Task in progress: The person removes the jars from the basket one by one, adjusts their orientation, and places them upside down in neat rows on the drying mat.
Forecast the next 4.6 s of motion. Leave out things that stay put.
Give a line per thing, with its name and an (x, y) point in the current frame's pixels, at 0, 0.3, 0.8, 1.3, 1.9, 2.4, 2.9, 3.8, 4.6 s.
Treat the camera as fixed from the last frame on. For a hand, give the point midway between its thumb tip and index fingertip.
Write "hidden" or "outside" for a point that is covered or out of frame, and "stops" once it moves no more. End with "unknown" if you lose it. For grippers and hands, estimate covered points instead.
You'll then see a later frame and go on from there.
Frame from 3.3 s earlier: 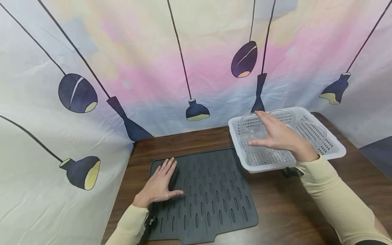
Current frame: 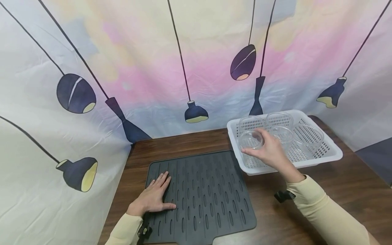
clear plastic jar: (250, 146) (250, 147) (251, 148) (251, 148) (250, 147) (249, 145) (249, 142) (248, 138) (243, 136)
right hand: (244, 141) (245, 141) (245, 145) (245, 147) (245, 146) (243, 144) (243, 141) (241, 137) (236, 135)

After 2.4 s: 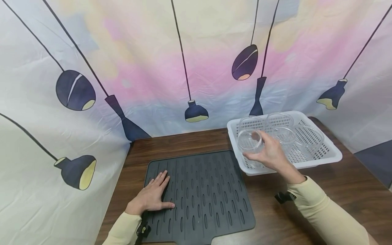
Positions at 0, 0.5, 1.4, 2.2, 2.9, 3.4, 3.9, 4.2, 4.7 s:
clear plastic jar: (249, 146) (249, 143) (249, 139) (244, 137) (238, 136) (236, 137) (231, 138) (228, 139) (225, 140)
right hand: (244, 144) (244, 141) (242, 137) (237, 135) (230, 136) (227, 137) (223, 138) (220, 139) (215, 141)

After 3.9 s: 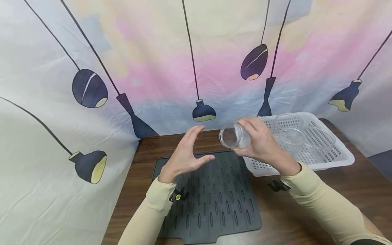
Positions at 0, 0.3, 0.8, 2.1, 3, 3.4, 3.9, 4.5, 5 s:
clear plastic jar: (238, 137) (236, 138) (232, 139) (228, 141) (226, 141) (226, 140) (227, 138) (228, 136) (229, 135)
left hand: (205, 141) (207, 140) (210, 138) (216, 140) (215, 141) (214, 140) (209, 139) (205, 138) (204, 138)
right hand: (230, 137) (228, 138) (223, 140) (217, 144) (216, 143) (215, 141) (224, 138) (239, 125) (246, 121)

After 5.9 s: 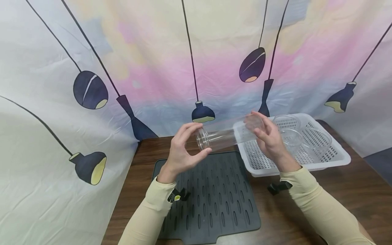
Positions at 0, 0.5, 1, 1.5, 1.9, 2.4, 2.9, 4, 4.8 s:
left hand: (202, 138) (201, 138) (200, 139) (198, 140) (193, 141) (190, 144) (187, 152) (183, 170) (184, 186)
right hand: (247, 120) (246, 122) (246, 123) (244, 124) (243, 122) (242, 123) (242, 122) (236, 125) (235, 123)

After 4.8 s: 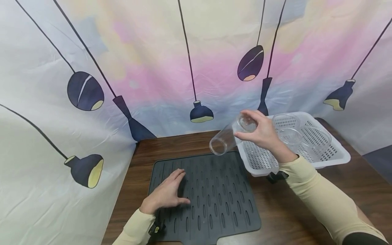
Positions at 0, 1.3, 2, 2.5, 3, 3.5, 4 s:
clear plastic jar: (232, 134) (230, 140) (228, 146) (227, 146) stops
left hand: (183, 188) (181, 196) stops
right hand: (233, 123) (225, 129) (221, 133) (219, 135) (218, 136) stops

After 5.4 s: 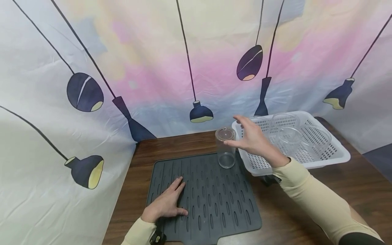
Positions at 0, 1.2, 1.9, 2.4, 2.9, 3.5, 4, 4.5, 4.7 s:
right hand: (224, 129) (253, 124) (271, 128) (278, 131) (281, 131) (282, 131) (279, 137) (274, 142) (272, 143)

